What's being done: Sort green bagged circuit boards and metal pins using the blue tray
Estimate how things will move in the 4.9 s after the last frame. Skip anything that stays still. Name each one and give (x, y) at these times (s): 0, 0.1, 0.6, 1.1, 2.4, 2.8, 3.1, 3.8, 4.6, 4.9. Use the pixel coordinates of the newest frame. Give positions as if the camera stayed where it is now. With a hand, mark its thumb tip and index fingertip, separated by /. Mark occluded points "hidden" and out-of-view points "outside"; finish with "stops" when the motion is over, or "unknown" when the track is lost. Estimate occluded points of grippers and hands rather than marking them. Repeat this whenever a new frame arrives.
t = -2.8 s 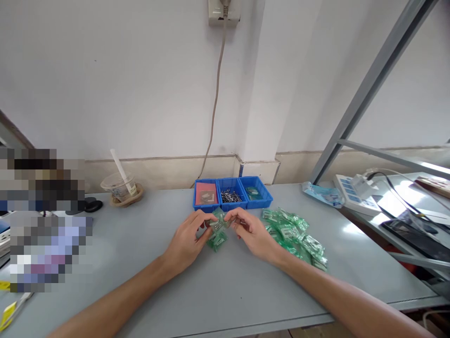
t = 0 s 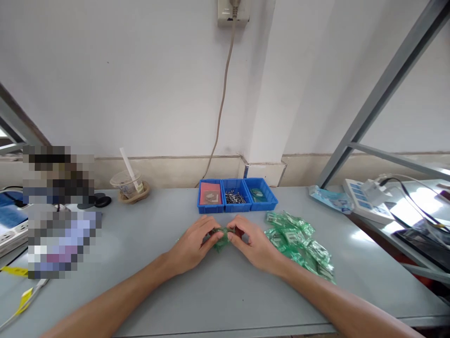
green bagged circuit board: (224, 234) (224, 235) (224, 230) (228, 230) (227, 222) stops
left hand: (221, 234)/(221, 241) (221, 234)/(221, 241) (224, 231)/(221, 238) (226, 231)/(225, 234) (219, 221)/(221, 220) (217, 225)/(224, 214) (217, 222)/(220, 221) (218, 226)/(226, 218) (215, 224)/(225, 222) (219, 226)/(222, 222)
right hand: (229, 234)/(230, 237) (229, 235)/(230, 238) (231, 232)/(232, 240) (231, 229)/(235, 236) (236, 219)/(235, 221) (235, 222)/(233, 218) (232, 227)/(230, 219) (236, 216)/(235, 214) (236, 219)/(235, 221) (234, 224)/(230, 219)

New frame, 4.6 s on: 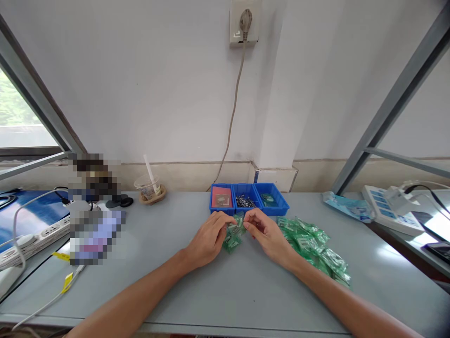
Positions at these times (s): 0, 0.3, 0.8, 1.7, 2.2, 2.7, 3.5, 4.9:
green bagged circuit board: (237, 224) (237, 225) (239, 226) (269, 200) stops
green bagged circuit board: (231, 241) (231, 241) (231, 241) (231, 238) (231, 237) (235, 233) (237, 227) (237, 228)
left hand: (227, 226)/(236, 224) (230, 227)/(233, 224) (231, 228)/(234, 214) (235, 246)/(239, 231) (235, 244)/(240, 231) (238, 241)/(240, 216) (236, 229)/(233, 232) (237, 234)/(230, 240)
right hand: (247, 222)/(246, 224) (245, 227)/(241, 222) (247, 220)/(247, 220) (277, 198)/(271, 199) (278, 199)/(275, 198) (247, 235)/(238, 229) (241, 229)/(244, 234) (241, 231)/(247, 238)

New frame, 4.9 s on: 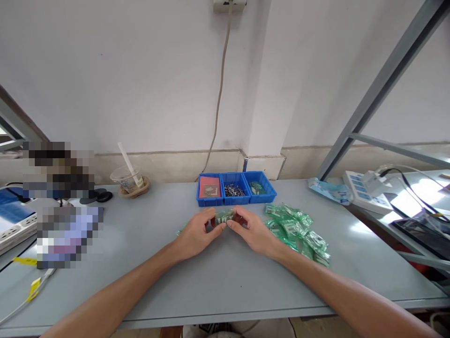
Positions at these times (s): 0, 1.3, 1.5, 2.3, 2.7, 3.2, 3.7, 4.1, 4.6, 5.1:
left hand: (225, 223)/(218, 229) (221, 221)/(214, 227) (221, 222)/(214, 228) (221, 223)/(219, 227) (221, 225)/(217, 229) (221, 228)/(218, 230) (221, 224)/(219, 225) (220, 214)/(220, 200) (216, 211)/(222, 208) (220, 215)/(219, 222)
right hand: (228, 220)/(234, 226) (229, 220)/(233, 225) (228, 222)/(234, 226) (229, 227)/(231, 226) (230, 223)/(234, 228) (231, 224)/(234, 227) (231, 224)/(235, 226) (232, 218)/(236, 224) (234, 218)/(229, 214) (232, 213)/(233, 215)

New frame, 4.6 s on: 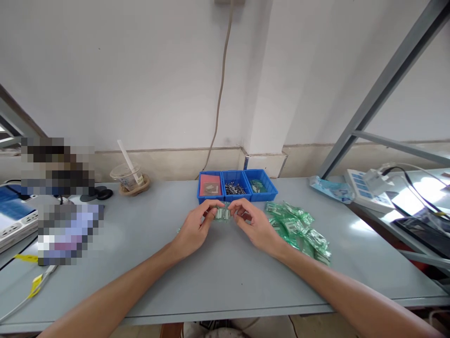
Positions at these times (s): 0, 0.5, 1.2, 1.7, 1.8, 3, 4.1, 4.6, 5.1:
green bagged circuit board: (223, 213) (226, 210) (229, 207) (227, 210) (227, 211) (225, 212) (228, 210) (220, 212) (248, 186)
left hand: (217, 209)/(223, 206) (221, 214)/(219, 220) (219, 215)/(227, 211) (221, 218)/(227, 208) (221, 217)/(226, 209) (221, 214)/(217, 221) (225, 225)/(228, 209) (219, 211)/(208, 225) (219, 222)/(212, 221)
right hand: (235, 216)/(230, 212) (233, 211)/(234, 213) (241, 202)/(234, 209) (235, 206)/(236, 216) (235, 206)/(236, 216) (233, 211)/(231, 212) (235, 206)/(237, 218) (233, 213)/(226, 220) (258, 188)/(253, 186)

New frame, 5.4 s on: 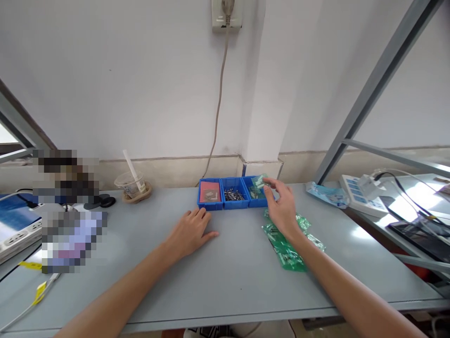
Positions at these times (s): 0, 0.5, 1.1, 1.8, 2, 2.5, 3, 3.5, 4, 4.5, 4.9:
green bagged circuit board: hidden (194, 244) (219, 230) (225, 216) stops
left hand: (218, 232)/(207, 225) (207, 228)/(194, 224) (222, 218)/(220, 219) (222, 216)/(219, 221) (222, 218)/(215, 228) (222, 221)/(214, 230) (222, 220)/(215, 230) (221, 218)/(219, 225) (221, 219)/(213, 229) (220, 219)/(215, 228) (221, 218)/(217, 222)
right hand: (267, 187)/(264, 180) (262, 194)/(261, 190) (224, 235)/(231, 241) (230, 218)/(240, 229) (228, 221)/(236, 229) (228, 223)/(232, 227) (227, 224)/(234, 230) (228, 221)/(233, 226) (228, 221)/(234, 228) (228, 221)/(231, 223) (233, 217)/(231, 217)

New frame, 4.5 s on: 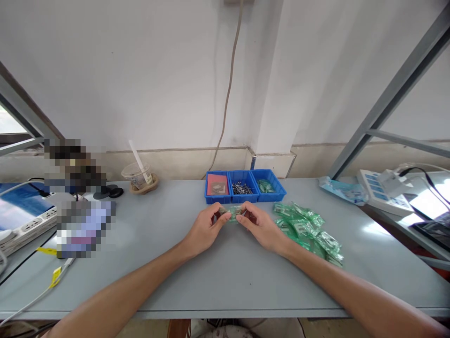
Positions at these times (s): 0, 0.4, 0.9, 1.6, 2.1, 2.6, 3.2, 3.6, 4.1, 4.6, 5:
left hand: (230, 213)/(224, 222) (230, 212)/(226, 217) (229, 213)/(227, 216) (230, 213)/(225, 222) (230, 214)/(230, 216) (227, 216)/(235, 207) (231, 217)/(228, 227) (231, 219)/(238, 214) (231, 218)/(237, 212) (231, 213)/(230, 212) (227, 220)/(238, 211)
right hand: (238, 216)/(240, 218) (243, 212)/(240, 212) (241, 211)/(241, 215) (239, 215)/(241, 218) (239, 215)/(241, 218) (244, 209)/(244, 210) (243, 209)/(244, 207) (251, 200)/(246, 209) (244, 207)/(251, 220) (242, 211)/(245, 217) (245, 208)/(244, 212)

